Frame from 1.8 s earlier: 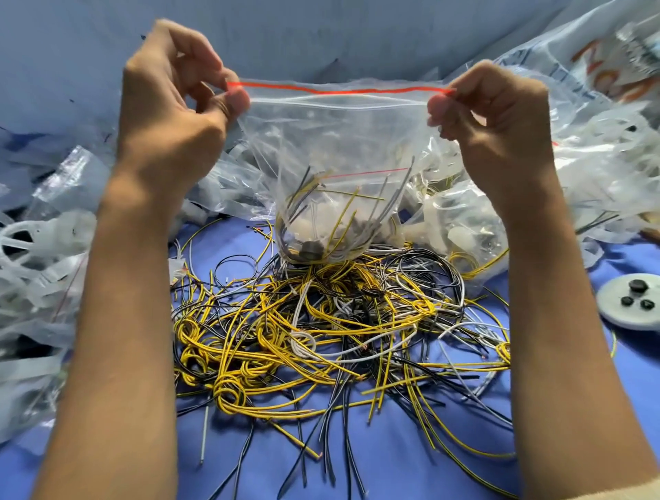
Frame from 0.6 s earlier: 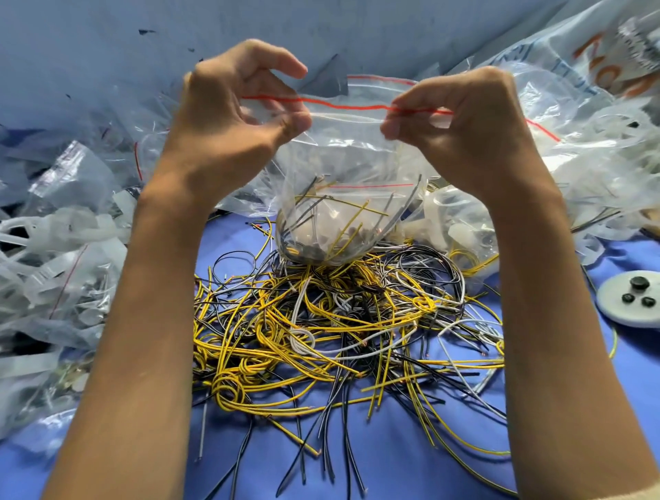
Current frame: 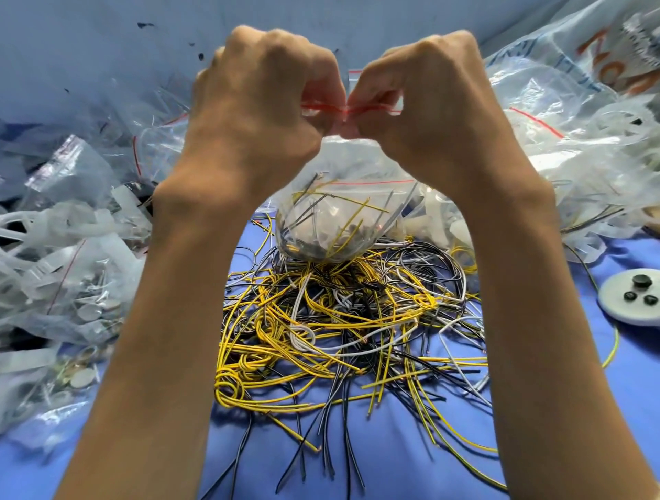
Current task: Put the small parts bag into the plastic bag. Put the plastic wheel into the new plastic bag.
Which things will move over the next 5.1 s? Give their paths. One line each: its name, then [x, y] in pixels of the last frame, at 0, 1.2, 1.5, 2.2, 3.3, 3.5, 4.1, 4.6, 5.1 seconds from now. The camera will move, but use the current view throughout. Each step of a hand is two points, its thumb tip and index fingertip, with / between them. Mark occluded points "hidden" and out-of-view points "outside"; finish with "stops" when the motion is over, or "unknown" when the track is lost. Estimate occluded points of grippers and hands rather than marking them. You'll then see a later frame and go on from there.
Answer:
zip bag filled with wires and parts: [340, 191] [339, 186] [409, 177] [391, 179] [364, 151] [371, 153] [359, 134] [375, 116] [375, 116]
clear zip bag with red strip: hidden [198, 156] [198, 156] [198, 156] [198, 156] [198, 156] [241, 135] [303, 116] [387, 170]
left hand: [345, 110]/[347, 95] [279, 110]/[269, 94] [186, 65]/[176, 81] [377, 190]/[376, 200] [253, 237]/[241, 233] [237, 189]/[224, 156] [208, 157]/[215, 139] [325, 120]/[318, 54] [373, 161]/[377, 151]
right hand: [330, 113]/[331, 100] [406, 109]/[416, 104] [509, 79]/[517, 93] [462, 87]/[470, 106] [377, 157]/[396, 178] [383, 158]/[434, 152] [346, 199]/[342, 150] [303, 164]/[295, 175] [364, 124]/[370, 135]

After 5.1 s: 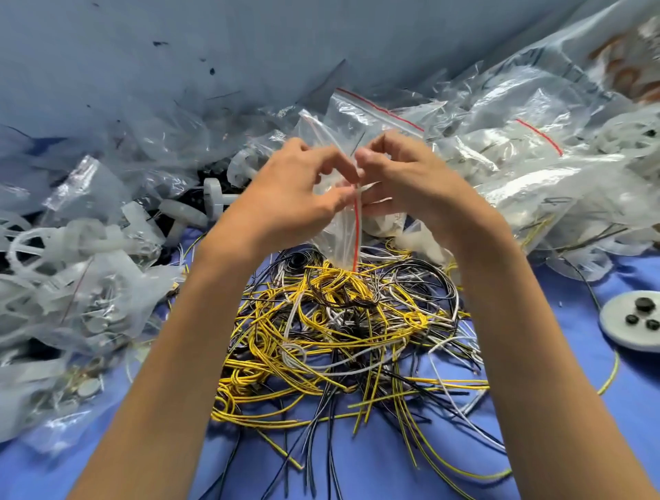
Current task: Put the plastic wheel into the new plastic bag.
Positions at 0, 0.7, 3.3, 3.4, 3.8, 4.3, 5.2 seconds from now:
clear zip bag with red strip: [340, 222] [343, 245] [316, 299] [312, 299] [301, 296] [297, 286] [302, 296]
white plastic wheel: hidden hidden hidden [554, 270] [379, 229] [347, 204] [324, 261]
left hand: [360, 186]/[364, 176] [327, 186]/[346, 176] [361, 232]/[342, 238] [360, 234]/[341, 239] [332, 237]/[331, 217] [318, 200]/[329, 184] [320, 181]/[342, 178]
right hand: [352, 150]/[357, 160] [345, 170]/[345, 178] unknown

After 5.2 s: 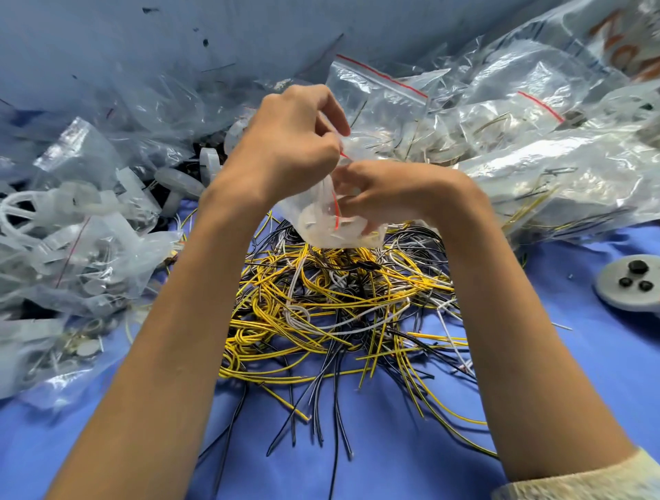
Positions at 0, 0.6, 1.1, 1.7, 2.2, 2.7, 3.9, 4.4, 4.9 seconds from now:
clear zip bag with red strip: [325, 211] [330, 217] [325, 217] [308, 205] [305, 205] [311, 209] [341, 252] [325, 228] [308, 221]
white plastic wheel: [328, 224] [320, 226] [315, 225] [309, 222] [307, 222] [301, 219] [315, 244] [305, 239] [291, 227]
white plastic wheel: [210, 165] [210, 165] [210, 165] [210, 165] [214, 157] [243, 120] [369, 111] [360, 144] [335, 161]
left hand: [327, 136]/[349, 133] [348, 138]/[371, 138] [351, 140]/[359, 142] [275, 176]/[273, 174] [242, 182]/[234, 187] [251, 105]/[239, 133] [410, 216]/[401, 202] [323, 202]/[318, 201] [322, 176]/[337, 159]
right hand: [324, 208]/[315, 201] [324, 224]/[312, 186] [326, 213]/[326, 215] [321, 201]/[316, 205] [320, 199]/[318, 207] [330, 146]/[331, 153] [365, 79]/[360, 134] [340, 125]/[333, 145] [322, 202]/[313, 186]

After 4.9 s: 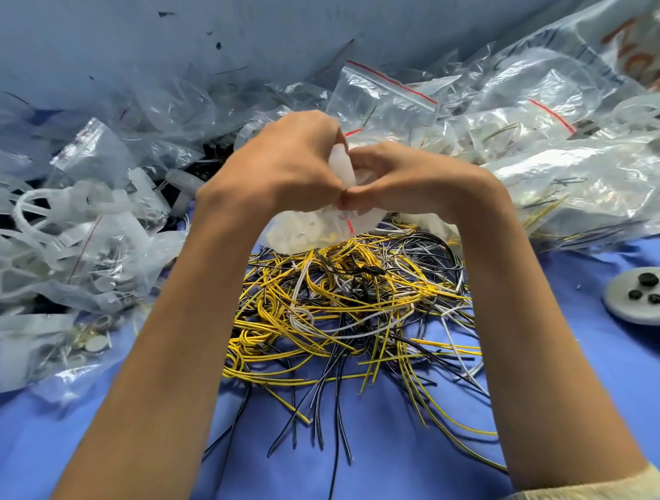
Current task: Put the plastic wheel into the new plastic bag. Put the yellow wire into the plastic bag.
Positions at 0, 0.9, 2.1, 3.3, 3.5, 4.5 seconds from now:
clear zip bag with red strip: [315, 225] [320, 222] [315, 220] [309, 210] [312, 193] [294, 188]
white plastic wheel: [297, 230] [292, 235] [290, 235] [278, 227] [276, 223] [267, 218]
white plastic wheel: [342, 170] [321, 225] [312, 226] [296, 222] [290, 217] [279, 210]
coiled yellow wire bundle: hidden hidden hidden [342, 258] [342, 258] [362, 157]
knotted black wire bundle: hidden hidden hidden [367, 270] [367, 270] [414, 193]
left hand: [330, 181]/[344, 164] [346, 154]/[362, 137] [310, 157]/[331, 157] [272, 185]/[314, 166] [264, 168]/[280, 153] [270, 158]/[266, 146]
right hand: [329, 207]/[321, 191] [325, 217]/[344, 220] [331, 218]/[309, 171] [325, 224]/[320, 203] [351, 182]/[355, 190] [372, 155]/[379, 158]

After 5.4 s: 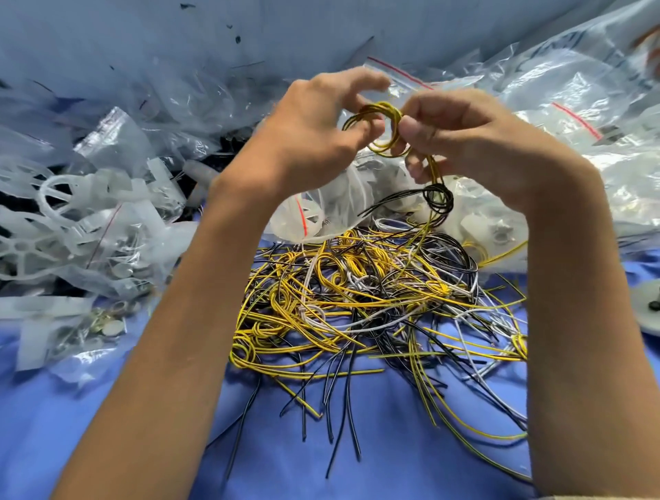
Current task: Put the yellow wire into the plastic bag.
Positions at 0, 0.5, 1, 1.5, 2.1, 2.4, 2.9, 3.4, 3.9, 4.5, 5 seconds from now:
clear zip bag with red strip: [322, 204] [321, 201] [322, 204] [326, 209] [319, 200] [315, 202] [321, 214] [322, 215] [315, 200] [308, 193] [299, 197]
white plastic wheel: [295, 219] [293, 218] [292, 220] [297, 221] [290, 219] [282, 219] [292, 222] [291, 226] [284, 216] stops
white plastic wheel: [309, 212] [309, 211] [308, 214] [311, 215] [305, 213] [300, 214] [308, 219] [306, 221] [301, 212] [299, 208] [295, 208]
coiled yellow wire bundle: [382, 129] [367, 152] [369, 150] [376, 138] [360, 130] [349, 161] [312, 202] [315, 232] [300, 198] [315, 168] [301, 191]
knotted black wire bundle: [436, 200] [435, 292] stops
left hand: [380, 118]/[393, 85] [344, 127]/[368, 125] [344, 129]/[375, 114] [354, 126]/[377, 112] [353, 134]/[345, 140] [317, 170]/[338, 147] [318, 151]/[343, 161] [333, 154]/[365, 153] [319, 130]/[345, 125] [314, 123]/[338, 118] [317, 121]/[341, 118]
right hand: [389, 127]/[395, 144] [403, 257]/[378, 205] [400, 207]/[337, 137] [350, 175]/[336, 148] [396, 116]/[383, 117] [383, 144]/[375, 135] [333, 185]/[319, 170] [350, 250]/[340, 237] [346, 181]/[325, 172] [355, 134]/[331, 127] [333, 175]/[312, 183]

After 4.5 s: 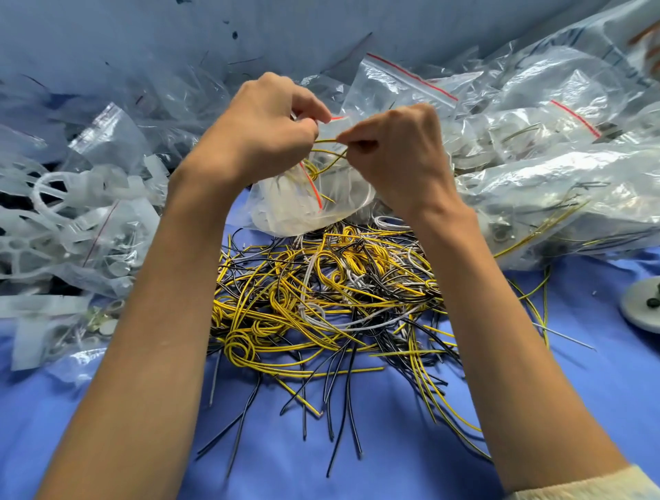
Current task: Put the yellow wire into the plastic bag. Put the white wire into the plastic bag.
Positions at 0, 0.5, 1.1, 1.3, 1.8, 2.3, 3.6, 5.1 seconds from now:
clear zip bag with red strip: [307, 191] [298, 194] [312, 202] [313, 203] [311, 211] [319, 191] [315, 189] [311, 215]
white plastic wheel: [298, 205] [294, 206] [295, 212] [295, 213] [297, 212] [298, 209] [295, 207] [304, 217]
coiled yellow wire bundle: [315, 165] [300, 188] [301, 220] [302, 221] [298, 212] [300, 217] [297, 211] [299, 219]
knotted black wire bundle: [437, 290] [437, 290] [437, 290] [437, 290] [437, 290] [437, 290] [388, 284] [405, 166]
left hand: [313, 119]/[338, 114] [317, 117]/[341, 115] [332, 138]/[360, 139] [330, 135]/[358, 136] [336, 163]/[361, 135] [297, 152]/[328, 109] [302, 139]/[313, 112] [402, 148]/[382, 173]
right hand: [355, 130]/[330, 124] [333, 173]/[312, 180] [311, 237]/[322, 237] [347, 244]/[325, 221] [344, 208]/[334, 222] [373, 209]/[379, 220] [379, 281]/[368, 277] [432, 131]/[423, 97]

